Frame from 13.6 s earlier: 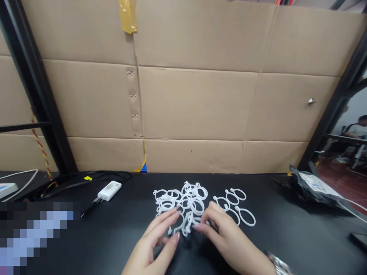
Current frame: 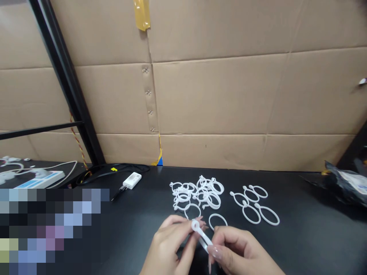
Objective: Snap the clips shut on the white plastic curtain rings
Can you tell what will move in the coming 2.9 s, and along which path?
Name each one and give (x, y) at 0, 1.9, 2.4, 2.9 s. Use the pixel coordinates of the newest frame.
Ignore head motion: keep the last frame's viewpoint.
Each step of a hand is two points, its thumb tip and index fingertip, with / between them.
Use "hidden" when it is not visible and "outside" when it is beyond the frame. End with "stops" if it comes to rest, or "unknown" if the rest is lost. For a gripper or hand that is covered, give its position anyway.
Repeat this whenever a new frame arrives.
white plastic curtain ring: (202, 236) (204, 247) (204, 245) (215, 213)
left hand: (197, 233)/(209, 227) (199, 216)/(213, 227) (203, 221)/(214, 231) (178, 193)/(194, 196)

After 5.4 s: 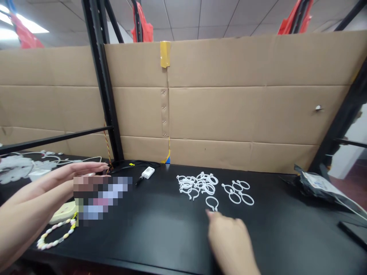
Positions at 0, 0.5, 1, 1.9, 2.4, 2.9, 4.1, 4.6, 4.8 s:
white plastic curtain ring: hidden hidden (228, 190) (202, 196) (203, 199) (202, 198) (201, 202) stops

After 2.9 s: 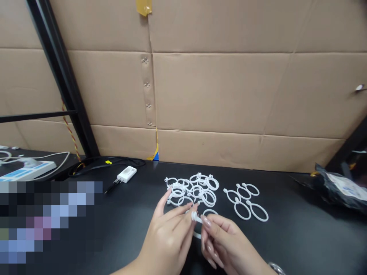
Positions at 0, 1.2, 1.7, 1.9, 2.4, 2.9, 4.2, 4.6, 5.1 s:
white plastic curtain ring: (198, 225) (196, 231) (193, 223) (194, 226) (196, 232) (196, 229) (200, 255) (200, 255) (207, 250)
left hand: (192, 221)/(203, 218) (189, 229)/(204, 222) (191, 217)/(198, 228) (192, 223)/(200, 231) (191, 228)/(204, 223) (190, 227)/(203, 231) (192, 221)/(203, 205) (187, 216)/(194, 196) (187, 216)/(194, 197)
right hand: (203, 216)/(204, 241) (197, 225)/(206, 255) (198, 231)/(192, 252) (199, 227)/(202, 255) (200, 232)/(208, 263) (202, 229)/(206, 255) (224, 190)/(223, 199) outside/(205, 267) (210, 262)/(213, 256)

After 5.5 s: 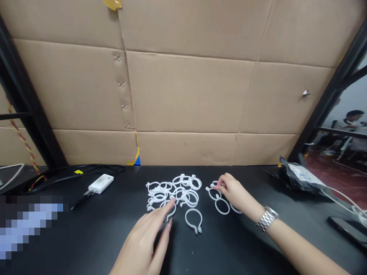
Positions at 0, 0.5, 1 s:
right hand: (215, 184)/(219, 188) (204, 233)/(200, 221) (195, 233)/(201, 230)

